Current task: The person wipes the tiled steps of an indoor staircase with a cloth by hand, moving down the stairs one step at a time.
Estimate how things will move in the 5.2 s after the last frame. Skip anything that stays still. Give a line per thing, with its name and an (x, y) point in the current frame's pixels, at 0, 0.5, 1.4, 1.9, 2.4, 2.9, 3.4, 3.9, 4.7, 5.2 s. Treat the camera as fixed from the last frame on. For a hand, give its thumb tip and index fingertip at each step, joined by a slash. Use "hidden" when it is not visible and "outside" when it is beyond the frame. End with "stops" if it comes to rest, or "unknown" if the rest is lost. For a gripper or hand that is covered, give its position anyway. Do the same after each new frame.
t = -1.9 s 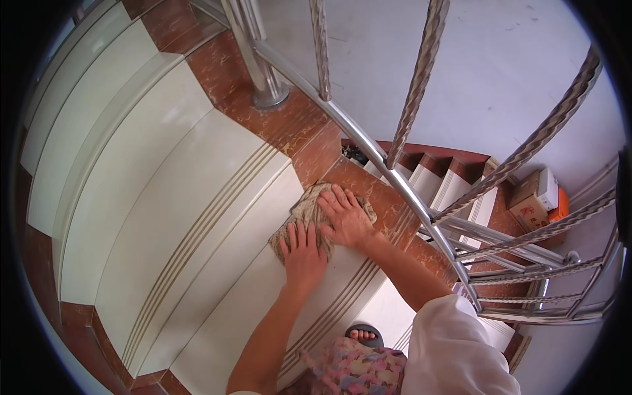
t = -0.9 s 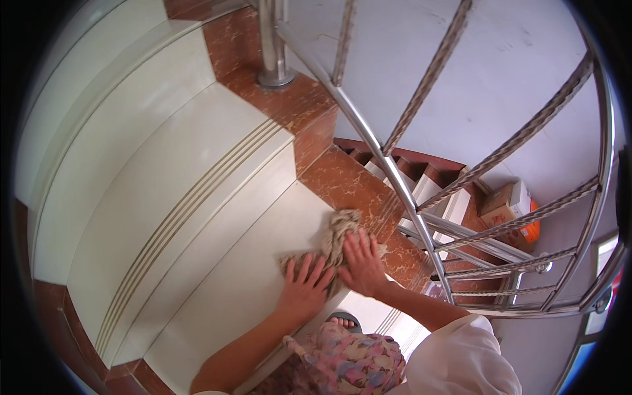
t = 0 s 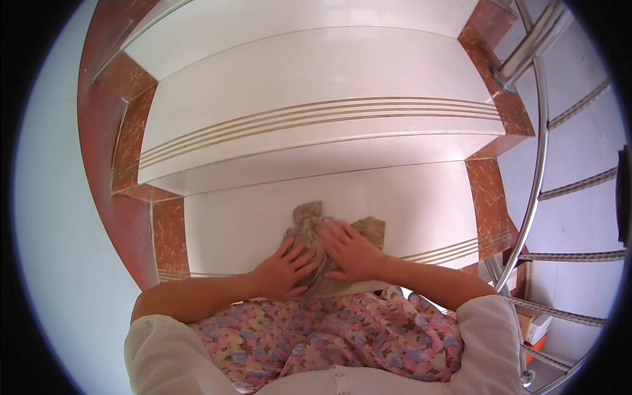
beige cleaning cloth: (318, 242) (288, 235) (228, 258) (198, 225) (211, 268) (234, 201) (234, 131) (243, 125) (254, 81) (238, 94)
left hand: (303, 290)/(314, 263) (275, 266)/(277, 238) (236, 280)/(219, 263) (195, 233)/(181, 221) (214, 284)/(198, 271) (227, 229)/(221, 206) (216, 133)/(212, 112) (205, 107)/(200, 90) (257, 94)/(250, 71) (243, 107)/(232, 81)
right hand: (326, 276)/(323, 240) (295, 256)/(296, 225) (236, 282)/(223, 260) (213, 241)/(201, 219) (233, 283)/(213, 277) (257, 226)/(238, 224) (256, 121)/(235, 104) (284, 126)/(274, 114) (257, 90)/(264, 67) (240, 102)/(246, 77)

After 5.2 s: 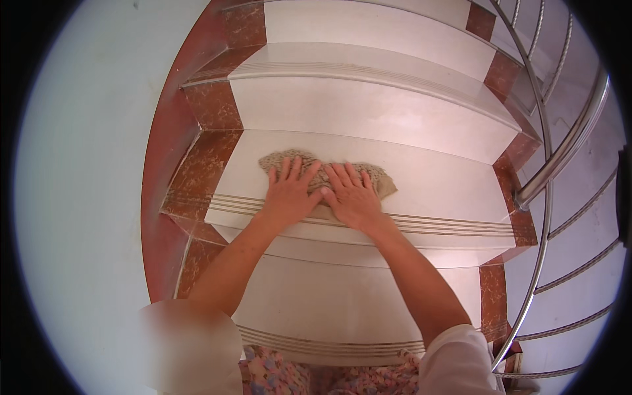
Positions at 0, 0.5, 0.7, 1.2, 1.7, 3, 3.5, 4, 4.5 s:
beige cleaning cloth: (322, 181) (298, 213) (280, 211) (362, 221) (419, 228) (499, 216) (496, 221) (436, 224) (379, 217)
left hand: (324, 194)/(317, 165) (286, 232)/(280, 200) (272, 231)/(267, 201) (340, 243)/(350, 214) (410, 265)/(413, 224) (495, 248)/(502, 221) (490, 248)/(496, 227) (401, 251)/(425, 237) (367, 243)/(370, 219)
right hand: (325, 189)/(331, 167) (298, 242)/(296, 207) (280, 238)/(279, 204) (367, 252)/(366, 223) (422, 253)/(425, 227) (510, 214)/(519, 210) (506, 224)/(517, 215) (438, 230)/(450, 210) (373, 240)/(390, 204)

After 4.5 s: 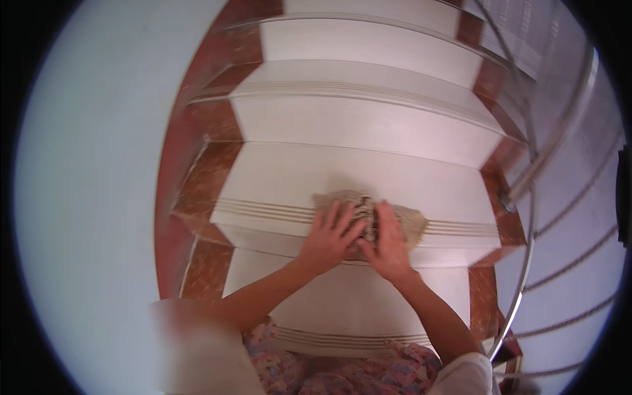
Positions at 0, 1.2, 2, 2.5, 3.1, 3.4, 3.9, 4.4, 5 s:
beige cleaning cloth: (366, 219) (229, 211) (232, 188) (236, 196) (326, 186) (361, 214) (373, 222) (369, 188) (353, 211)
left hand: (357, 242)/(358, 221) (227, 225)/(217, 204) (222, 186)/(217, 170) (228, 199)/(218, 186) (319, 186)/(309, 168) (361, 233)/(354, 206) (366, 244)/(365, 220) (366, 185)/(365, 168) (343, 218)/(343, 195)
right hand: (361, 240)/(376, 208) (238, 231)/(234, 210) (242, 195)/(243, 174) (241, 196)/(239, 177) (338, 194)/(339, 174) (368, 240)/(369, 216) (375, 250)/(382, 223) (372, 185)/(378, 170) (352, 219)/(360, 196)

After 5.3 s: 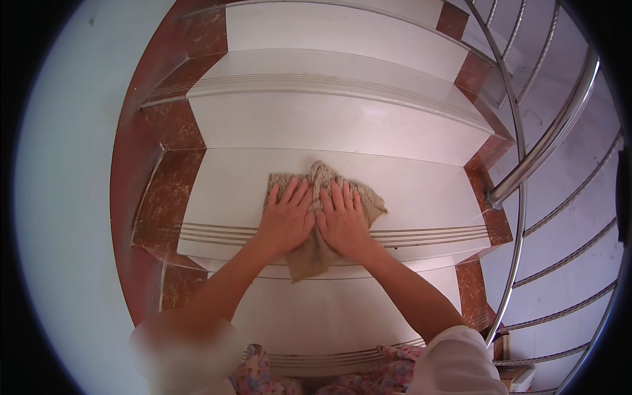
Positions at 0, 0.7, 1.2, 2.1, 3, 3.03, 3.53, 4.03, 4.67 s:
beige cleaning cloth: (318, 212) (261, 220) (247, 215) (200, 212) (200, 183) (200, 185) (213, 224) (360, 229) (348, 183)
left hand: (310, 213)/(308, 188) (254, 238)/(248, 211) (241, 227)/(228, 204) (192, 213)/(181, 195) (191, 177)/(181, 160) (190, 181)/(179, 163) (207, 227)/(188, 208) (349, 245)/(341, 218) (345, 176)/(333, 159)
right hand: (317, 214)/(323, 189) (262, 237)/(264, 209) (251, 238)/(252, 209) (203, 225)/(202, 199) (202, 188)/(207, 165) (202, 188)/(207, 165) (225, 247)/(223, 218) (361, 251)/(369, 224) (354, 181)/(356, 162)

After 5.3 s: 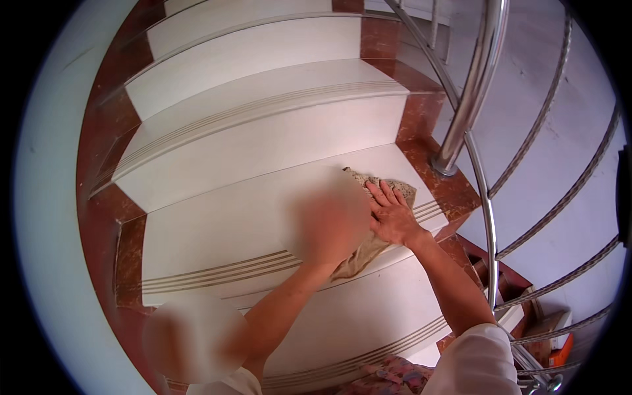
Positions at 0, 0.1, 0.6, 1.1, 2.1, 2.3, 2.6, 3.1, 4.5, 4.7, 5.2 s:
beige cleaning cloth: (367, 215) (378, 203) (382, 193) (407, 211) (198, 280) (201, 278) (216, 261) (248, 238) (245, 252) (205, 168) (216, 138)
left hand: (349, 213)/(328, 193) (365, 202)/(347, 183) (365, 192)/(352, 174) (404, 227)/(396, 204) (191, 302)/(189, 287) (202, 303)/(191, 282) (214, 271)/(200, 251) (244, 243)/(233, 223) (233, 241)/(242, 237) (191, 182)/(195, 164) (212, 149)/(210, 132)
right hand: (357, 216)/(357, 193) (369, 200)/(368, 180) unknown

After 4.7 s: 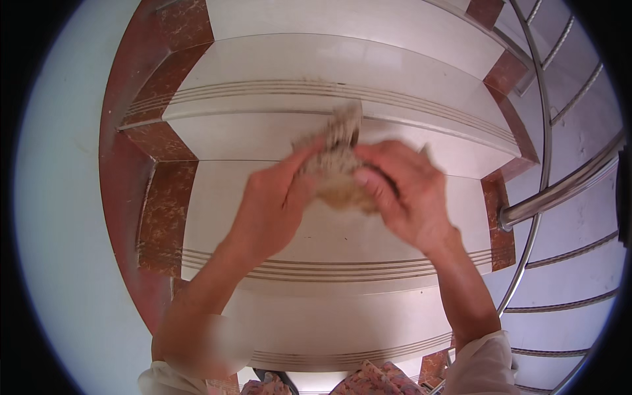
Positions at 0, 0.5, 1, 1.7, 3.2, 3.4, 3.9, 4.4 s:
beige cleaning cloth: (341, 168) (326, 106) (323, 108) (327, 101) (323, 111) (316, 96) (273, 100) (246, 81)
left hand: (310, 176)/(317, 149) (321, 119)/(317, 92) (320, 98)/(319, 78) (321, 107)/(319, 84) (313, 135)/(319, 102) (308, 107)/(314, 80) (260, 116)/(258, 92) (235, 90)/(240, 67)
right hand: (363, 173)/(360, 153) (330, 107)/(339, 86) (332, 93)/(336, 76) (333, 100)/(338, 82) (322, 126)/(330, 100) (319, 95)/(326, 74) (274, 104)/(283, 83) (251, 79)/(263, 58)

